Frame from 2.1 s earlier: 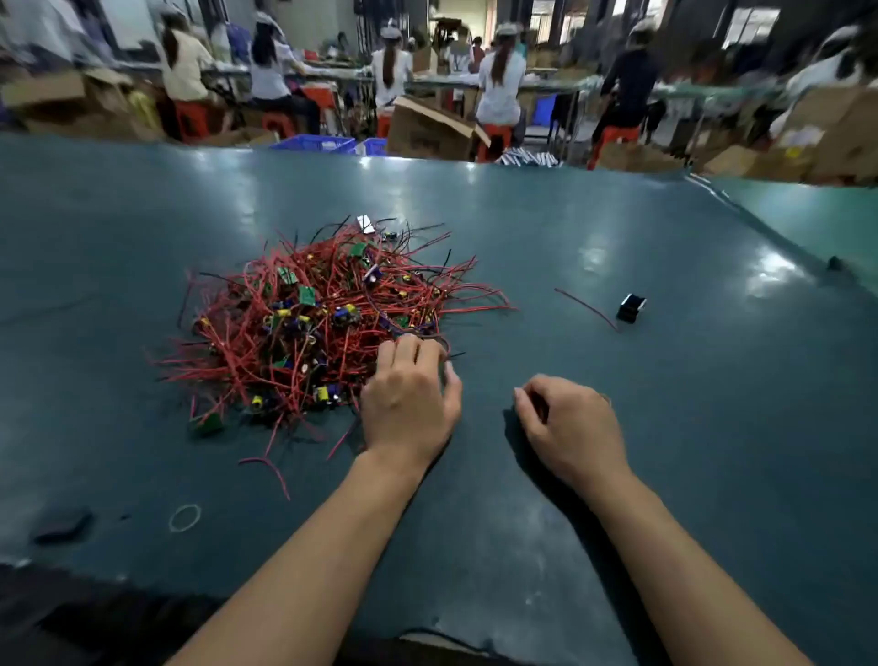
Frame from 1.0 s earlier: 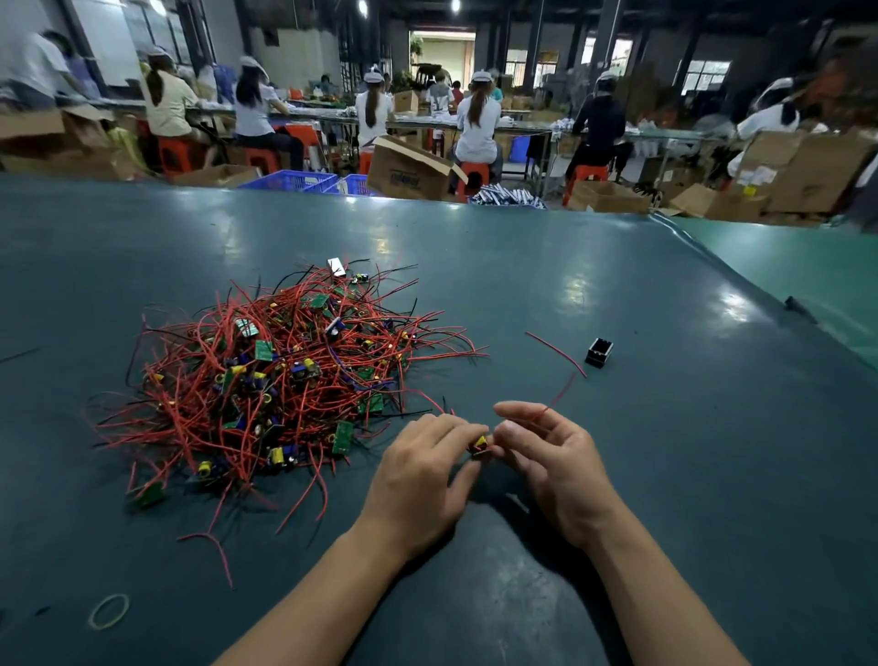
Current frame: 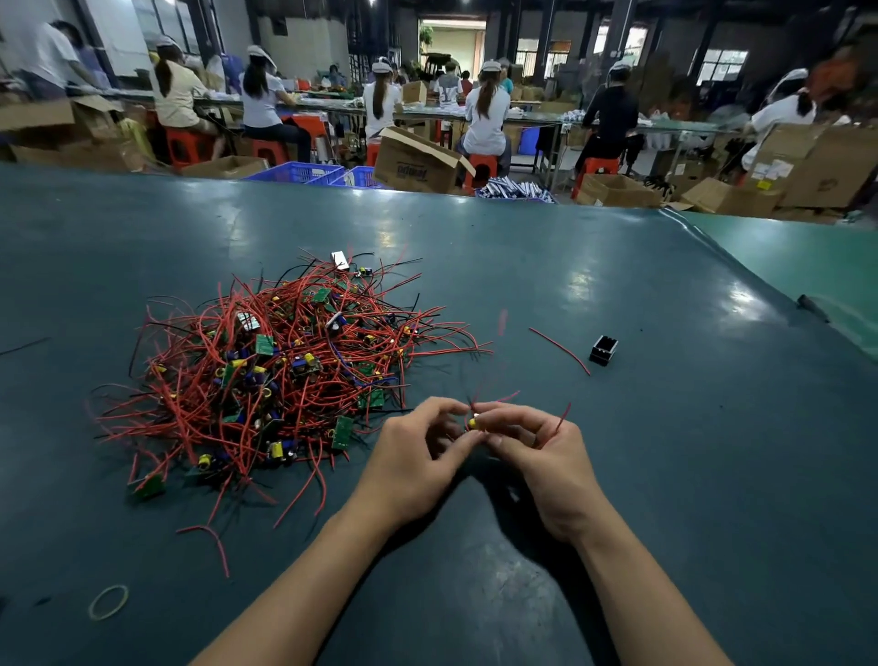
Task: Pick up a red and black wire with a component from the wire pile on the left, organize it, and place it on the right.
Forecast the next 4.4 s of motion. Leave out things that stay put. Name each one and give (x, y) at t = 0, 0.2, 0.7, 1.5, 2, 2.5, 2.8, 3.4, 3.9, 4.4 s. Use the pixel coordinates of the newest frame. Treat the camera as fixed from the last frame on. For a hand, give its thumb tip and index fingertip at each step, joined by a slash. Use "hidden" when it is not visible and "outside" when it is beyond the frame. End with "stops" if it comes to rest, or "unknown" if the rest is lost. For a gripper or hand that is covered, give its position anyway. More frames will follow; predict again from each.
small green circuit board with red and black wires: (475, 424) (461, 420) (475, 427) (479, 431) (476, 426) (477, 426) (475, 429) (475, 430) (474, 426) (438, 406)
left hand: (479, 434)/(469, 413) (460, 430)/(460, 398) (469, 429)/(465, 426) (477, 438)/(472, 421) (478, 440)/(469, 402) (480, 438)/(479, 420) (480, 441)/(477, 423) (479, 439)/(478, 423) (475, 436)/(475, 420) (445, 404)/(440, 385)
right hand: (483, 442)/(478, 425) (487, 471)/(466, 421) (483, 419)/(487, 423) (499, 411)/(497, 415) (484, 423)/(480, 421) (514, 395)/(503, 409) (523, 392)/(513, 408) (577, 385)/(566, 410) (591, 388)/(576, 408) (521, 401)/(524, 388)

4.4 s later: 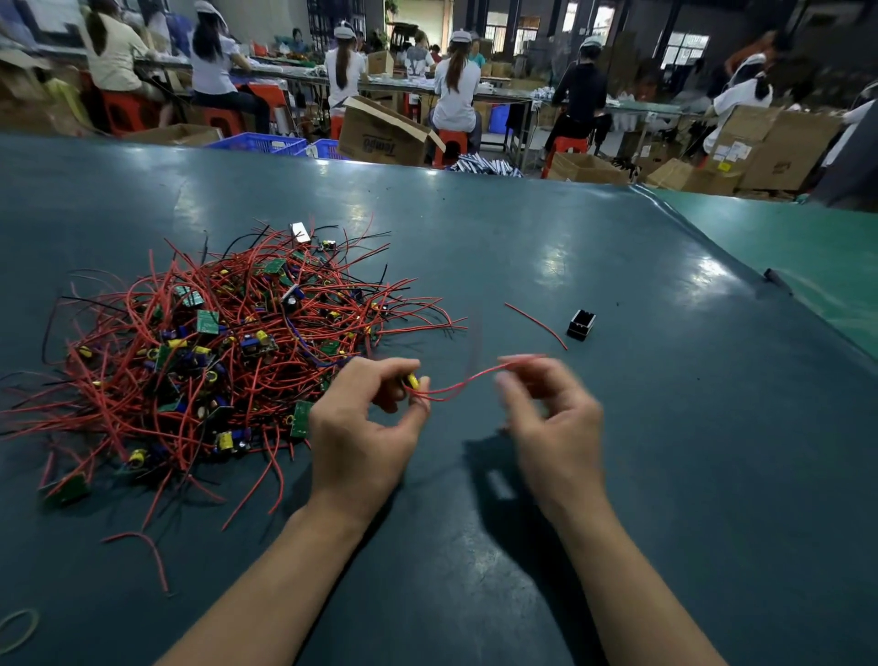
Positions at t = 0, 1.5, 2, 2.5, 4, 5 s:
small green circuit board with red and black wires: (410, 384) (445, 416) (440, 417) (429, 407) (455, 412) (667, 409)
left hand: (418, 382)/(413, 361) (466, 403)/(462, 407) (461, 405)/(457, 413) (448, 401)/(447, 407) (468, 421)/(461, 376) (336, 372)/(314, 337)
right hand: (501, 377)/(504, 363) (530, 361)/(528, 372) (543, 366)/(548, 358) (549, 370)/(553, 379) (463, 398)/(460, 417) (584, 366)/(571, 380)

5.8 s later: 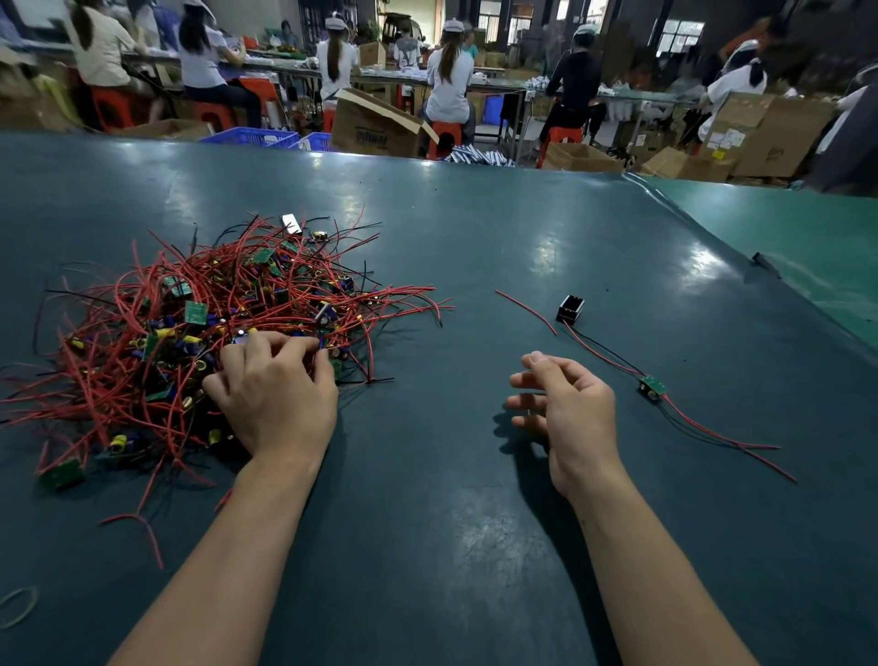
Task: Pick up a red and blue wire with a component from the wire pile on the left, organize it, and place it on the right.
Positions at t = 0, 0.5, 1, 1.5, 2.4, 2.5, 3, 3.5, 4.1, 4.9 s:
small white circuit board with red and blue wires: (325, 314) (343, 349) (474, 382) (525, 350) (438, 376) (438, 375) (402, 359) (456, 359) (451, 359) (462, 372)
left hand: (319, 349)/(309, 344) (351, 345)/(337, 339) (440, 369)/(455, 365) (444, 376)/(427, 387) (450, 377)/(446, 388) (447, 377)/(443, 385) (419, 356)/(412, 363) (447, 391)/(447, 365) (456, 380)/(450, 360) (462, 384)/(452, 376)
right hand: (530, 354)/(522, 365) (519, 359)/(510, 372) (487, 367)/(471, 371) (530, 348)/(531, 345) (544, 346)/(543, 357) (553, 346)/(550, 358) (625, 356)/(618, 369) (464, 367)/(469, 357) (480, 353)/(464, 348) (471, 357)/(459, 364)

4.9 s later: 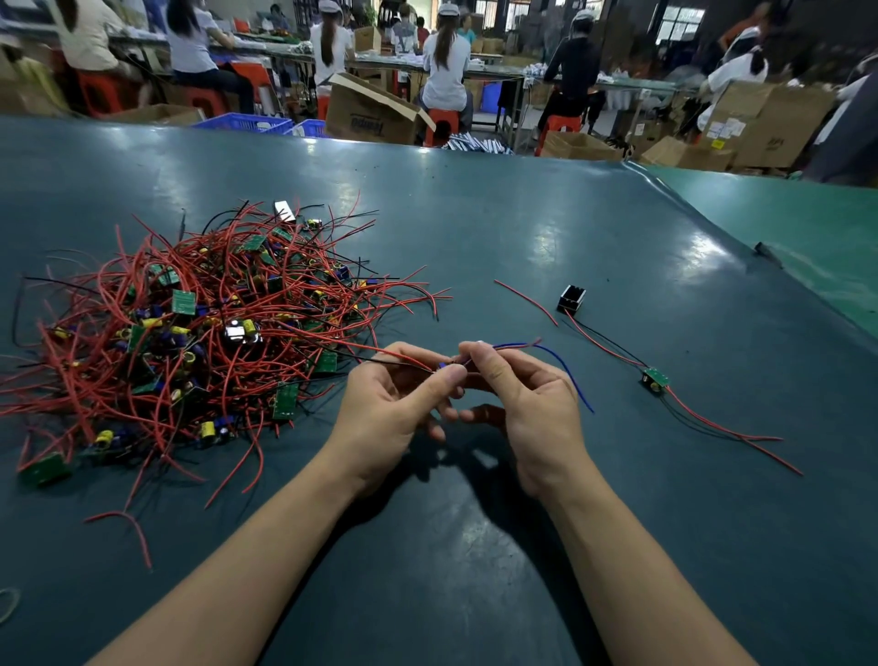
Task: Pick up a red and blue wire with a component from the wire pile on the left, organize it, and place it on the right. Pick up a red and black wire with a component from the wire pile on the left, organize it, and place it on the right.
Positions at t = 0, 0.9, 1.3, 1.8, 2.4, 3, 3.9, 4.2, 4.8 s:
small white circuit board with red and blue wires: (461, 364) (446, 368) (439, 359) (444, 366) (453, 378) (608, 343) (670, 397) stops
small green circuit board with red and black wires: hidden hidden hidden hidden hidden hidden (286, 325) (271, 303) (496, 361)
left hand: (461, 376)/(451, 368) (450, 377)/(448, 360) (447, 370)/(442, 351) (453, 378)/(449, 365) (459, 369)/(459, 379) (410, 337)/(422, 358) (287, 357)/(274, 328) (288, 298)/(258, 277) (427, 342)/(385, 352)
right hand: (470, 348)/(458, 355) (557, 335)/(528, 349) (500, 344)/(476, 362) (521, 335)/(505, 347) (438, 387)/(433, 386) (613, 335)/(586, 361) (592, 341)/(563, 369) (577, 341)/(551, 368) (510, 346)/(512, 349)

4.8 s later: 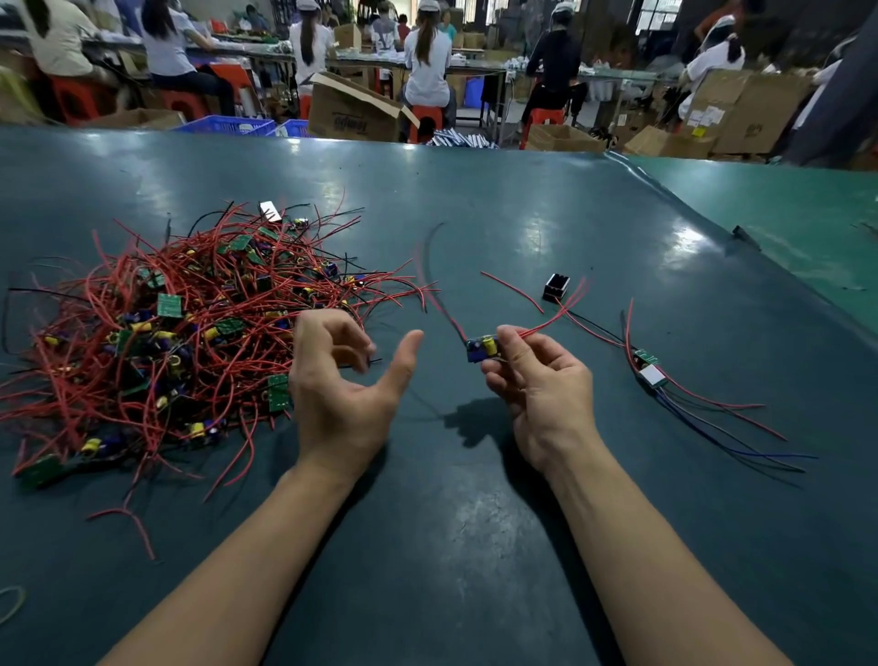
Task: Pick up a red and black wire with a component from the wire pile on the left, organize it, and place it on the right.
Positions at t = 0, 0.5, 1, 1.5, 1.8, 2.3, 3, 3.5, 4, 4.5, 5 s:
small green circuit board with red and black wires: (481, 349) (437, 359) (416, 347) (416, 362) (459, 336) (428, 347) (441, 360) (439, 357) (440, 360) (426, 344) (439, 354)
left hand: (413, 332)/(373, 343) (441, 368)/(437, 356) (412, 345)/(408, 339) (426, 368)/(413, 348) (434, 343)/(436, 356) (439, 361)/(424, 347) (451, 378)/(441, 351) (446, 375)/(440, 354) (444, 378)/(440, 361) (429, 358)/(426, 341) (441, 368)/(437, 352)
right hand: (495, 334)/(497, 336) (462, 348)/(453, 355) (594, 328)/(581, 335) (424, 369)/(424, 346) (476, 337)/(474, 332) (458, 350)/(454, 342) (465, 344)/(451, 358) (552, 323)/(530, 327) (573, 324)/(554, 326) (477, 340)/(450, 347) (454, 350)/(433, 361)

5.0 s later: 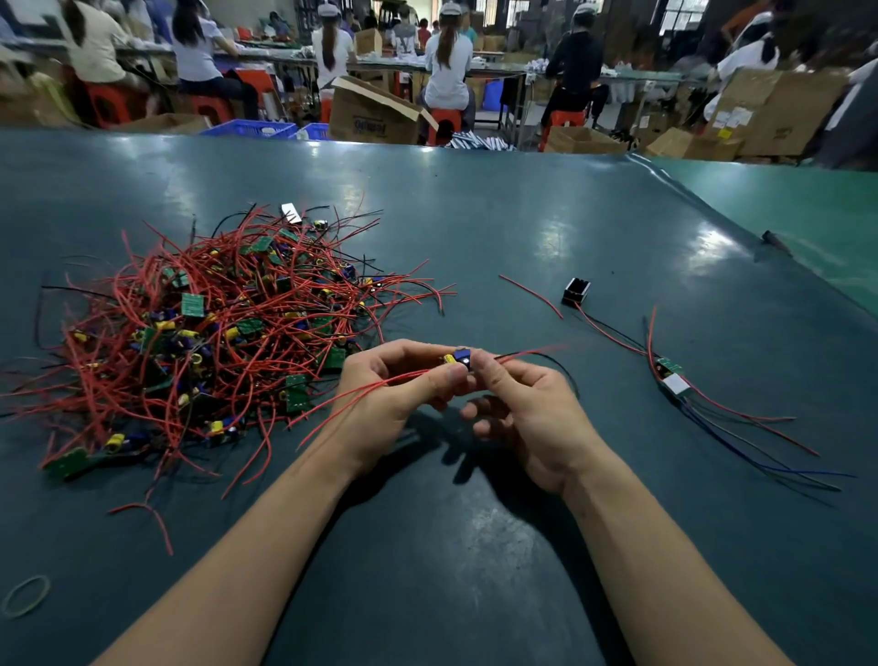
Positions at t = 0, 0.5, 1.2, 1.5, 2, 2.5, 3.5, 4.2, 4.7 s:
small green circuit board with red and black wires: (458, 358) (452, 358) (438, 344) (461, 359) (620, 340) (651, 375) stops
small blue and yellow circuit board with red and black wires: hidden hidden hidden hidden hidden hidden (409, 352) (480, 343) (456, 356)
left hand: (460, 373)/(455, 356) (456, 369)/(452, 362) (439, 352)/(440, 344) (451, 363)/(464, 361) (429, 344)/(447, 341) (377, 340)/(381, 341) (405, 349)/(407, 333) (460, 366)/(446, 401) (443, 360)/(451, 359)
right hand: (473, 354)/(451, 365) (545, 322)/(523, 337) (558, 312)/(544, 318) (449, 371)/(437, 362) (593, 322)/(584, 340) (614, 356)/(620, 356) (503, 362)/(504, 340) (494, 344)/(472, 373) (495, 339)/(448, 386)

